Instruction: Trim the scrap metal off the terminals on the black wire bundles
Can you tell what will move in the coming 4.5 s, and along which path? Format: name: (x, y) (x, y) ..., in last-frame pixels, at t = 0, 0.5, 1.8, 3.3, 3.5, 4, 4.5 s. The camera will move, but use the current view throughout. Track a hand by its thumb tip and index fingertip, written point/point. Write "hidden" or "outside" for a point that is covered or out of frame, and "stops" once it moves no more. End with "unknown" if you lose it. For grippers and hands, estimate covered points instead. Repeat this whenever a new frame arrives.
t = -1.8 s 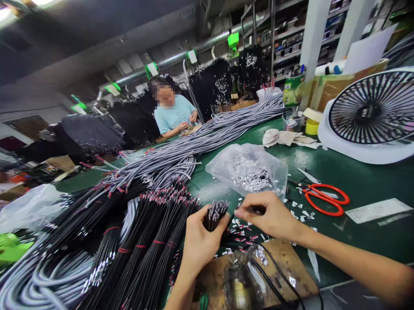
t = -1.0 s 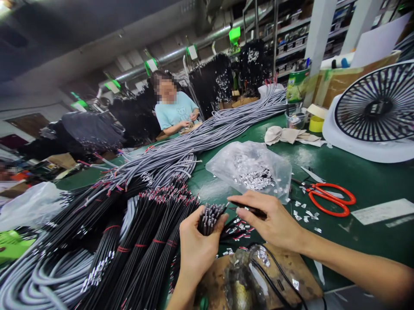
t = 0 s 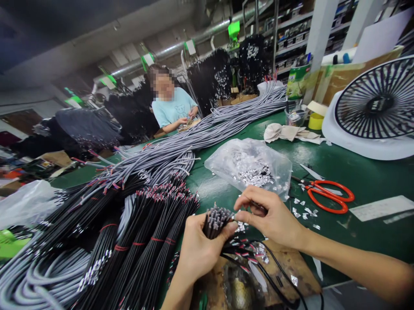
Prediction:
black wire bundle with metal terminals: (216, 224) (226, 222) (211, 222) (218, 217) (221, 217) (205, 219) (203, 222)
small dark snips: (257, 208) (272, 176) (251, 213) (266, 178) (257, 203) (248, 207) (248, 211)
left hand: (233, 221)/(226, 235) (241, 224)/(223, 238) (227, 216)/(214, 230) (234, 216)/(224, 230) (235, 221)/(228, 226) (225, 214)/(218, 220) (225, 217)/(212, 225)
right hand: (235, 214)/(235, 207) (259, 178)/(257, 184) (236, 212)/(224, 207) (259, 174)/(252, 167) (236, 209)/(236, 212) (232, 222)/(226, 202) (236, 214)/(224, 204)

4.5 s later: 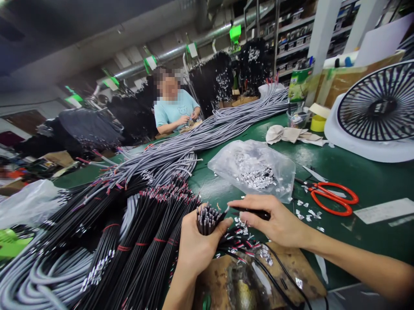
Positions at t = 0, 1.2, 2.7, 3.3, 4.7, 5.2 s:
black wire bundle with metal terminals: (207, 222) (219, 220) (210, 219) (211, 220) (223, 219) (222, 212)
small dark snips: (252, 212) (255, 205) (256, 209) (255, 210) (253, 204) (261, 187)
left hand: (229, 217)/(216, 226) (242, 224)/(233, 229) (229, 215)/(228, 221) (230, 214)/(226, 215) (243, 224)/(238, 227) (236, 216)/(233, 217)
right hand: (241, 215)/(228, 204) (240, 216)/(248, 223) (241, 208)/(230, 204) (242, 208)/(232, 209) (239, 213)/(246, 223) (257, 187)/(245, 180)

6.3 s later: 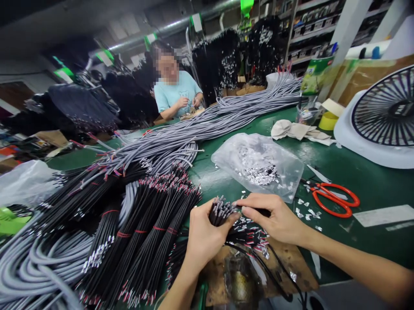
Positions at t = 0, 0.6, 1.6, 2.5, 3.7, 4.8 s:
black wire bundle with metal terminals: (219, 214) (216, 211) (226, 206) (222, 214) (222, 215) (229, 218)
small dark snips: (256, 210) (259, 213) (273, 178) (264, 203) (264, 210) (265, 203)
left hand: (238, 214)/(231, 216) (237, 212)/(227, 221) (240, 207)/(233, 217) (238, 212)/(230, 221) (239, 212)/(231, 217) (250, 224)/(239, 229)
right hand: (243, 210)/(232, 207) (245, 213)/(235, 209) (271, 175)/(267, 174) (249, 203)/(239, 195) (249, 209)/(238, 206) (247, 208)/(257, 213)

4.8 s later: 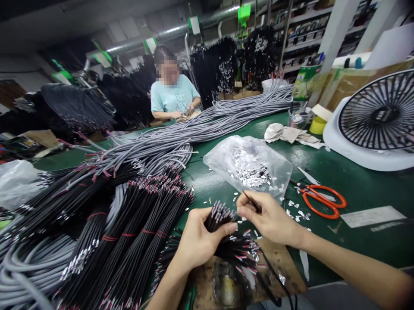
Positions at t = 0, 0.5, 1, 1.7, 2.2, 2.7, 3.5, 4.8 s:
black wire bundle with metal terminals: (218, 219) (214, 219) (216, 220) (216, 218) (214, 220) (208, 222) (210, 219) (214, 218)
small dark snips: (253, 203) (263, 205) (261, 202) (259, 208) (259, 203) (252, 209) (256, 210) (260, 197)
left hand: (238, 225)/(228, 230) (236, 224)/(227, 228) (238, 223)/(228, 230) (234, 219)/(227, 228) (232, 221)/(224, 228) (224, 217)/(218, 225) (227, 216)/(216, 230) (233, 218)/(220, 230)
right hand: (235, 208)/(245, 214) (240, 207)/(242, 218) (236, 214)/(245, 220) (237, 223)/(246, 238) (236, 204)/(244, 215) (239, 208)/(230, 207) (240, 209)/(231, 210) (244, 194)/(248, 200)

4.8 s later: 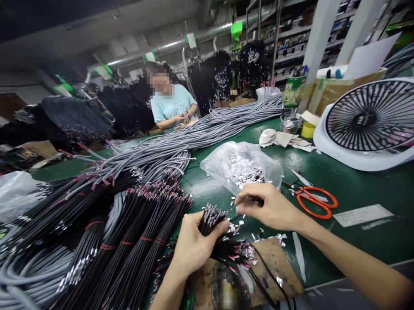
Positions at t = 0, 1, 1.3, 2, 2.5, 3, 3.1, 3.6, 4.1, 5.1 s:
black wire bundle with metal terminals: (210, 221) (208, 216) (204, 218) (208, 224) (202, 222) (212, 223) (213, 222) (210, 218) (203, 221) (210, 228)
small dark snips: (254, 200) (249, 217) (247, 202) (245, 212) (245, 214) (245, 209) (246, 206) (248, 206) (240, 212) (247, 214)
left hand: (229, 221)/(217, 233) (222, 213)/(215, 221) (220, 216)/(213, 227) (222, 220)/(217, 228) (220, 221)/(212, 232) (233, 229)/(223, 235) (232, 225)/(221, 234) (227, 221)/(224, 222) (223, 220)/(215, 227) (229, 229)/(221, 240)
right hand: (239, 197)/(243, 203) (231, 224)/(237, 232) (232, 210)/(225, 203) (230, 213)/(220, 210) (230, 214)/(222, 214) (228, 218)/(236, 231) (228, 215)/(237, 225) (227, 214)/(229, 217) (228, 215)/(221, 203) (227, 221)/(226, 215)

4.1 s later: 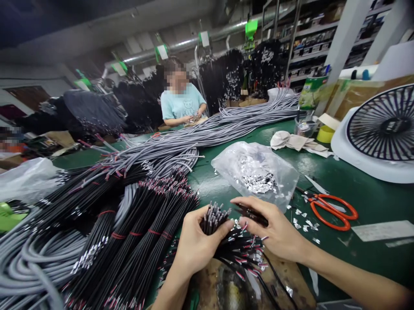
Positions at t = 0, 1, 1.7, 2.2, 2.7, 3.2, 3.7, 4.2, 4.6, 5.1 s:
black wire bundle with metal terminals: (213, 220) (220, 228) (223, 221) (212, 222) (215, 222) (224, 230) (223, 225) (226, 223) (217, 219) (215, 222)
small dark snips: (252, 214) (260, 217) (267, 197) (256, 210) (256, 218) (264, 216) (254, 209) (260, 213) (256, 207) (258, 215)
left hand: (233, 221)/(225, 228) (241, 231)/(231, 242) (239, 224)/(232, 226) (232, 220)/(223, 229) (236, 221)/(224, 227) (244, 233)/(229, 249) (244, 230)/(235, 240) (236, 230)/(234, 228) (233, 219)/(229, 226) (233, 219)/(228, 223)
right hand: (239, 217)/(231, 203) (239, 223)/(237, 217) (255, 190)/(251, 190) (241, 209)/(234, 197) (242, 216)/(232, 214) (240, 221)/(242, 219) (257, 203)/(252, 203) (238, 222)/(237, 222) (243, 208)/(236, 203) (243, 213)/(231, 209)

